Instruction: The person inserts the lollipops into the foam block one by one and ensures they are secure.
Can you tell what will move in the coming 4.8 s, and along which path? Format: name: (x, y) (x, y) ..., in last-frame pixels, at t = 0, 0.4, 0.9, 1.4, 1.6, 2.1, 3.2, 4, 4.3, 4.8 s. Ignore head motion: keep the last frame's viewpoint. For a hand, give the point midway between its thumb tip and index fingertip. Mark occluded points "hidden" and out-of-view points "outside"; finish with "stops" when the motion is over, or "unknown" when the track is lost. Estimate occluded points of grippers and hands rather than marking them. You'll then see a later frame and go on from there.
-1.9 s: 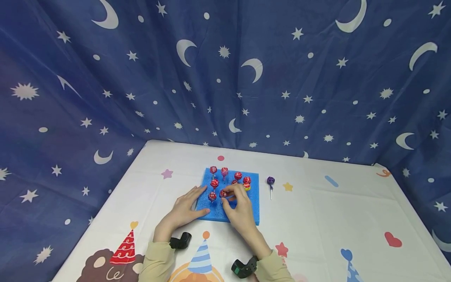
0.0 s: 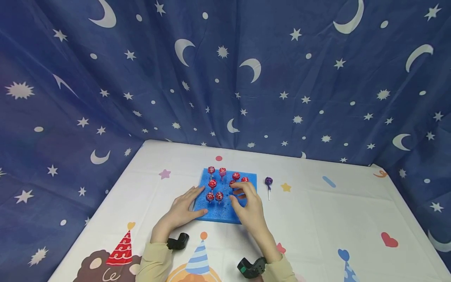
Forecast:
right hand: (230, 191) (239, 188) (254, 184) (264, 182) (268, 181) (272, 177) (267, 179) (269, 180) stops

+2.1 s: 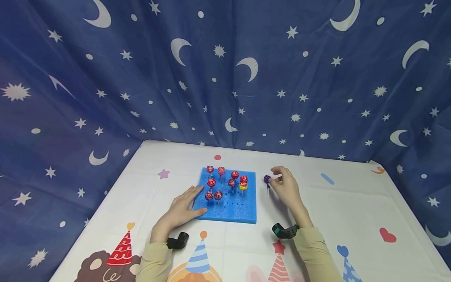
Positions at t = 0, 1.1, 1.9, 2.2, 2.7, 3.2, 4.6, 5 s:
purple wrapped lollipop: (267, 180) (268, 179) (269, 181) (270, 181) (269, 182) (264, 184) (253, 194) (248, 196)
right hand: (270, 175) (265, 177) (267, 178) (269, 179) (268, 181) (263, 183) (250, 193) (245, 195)

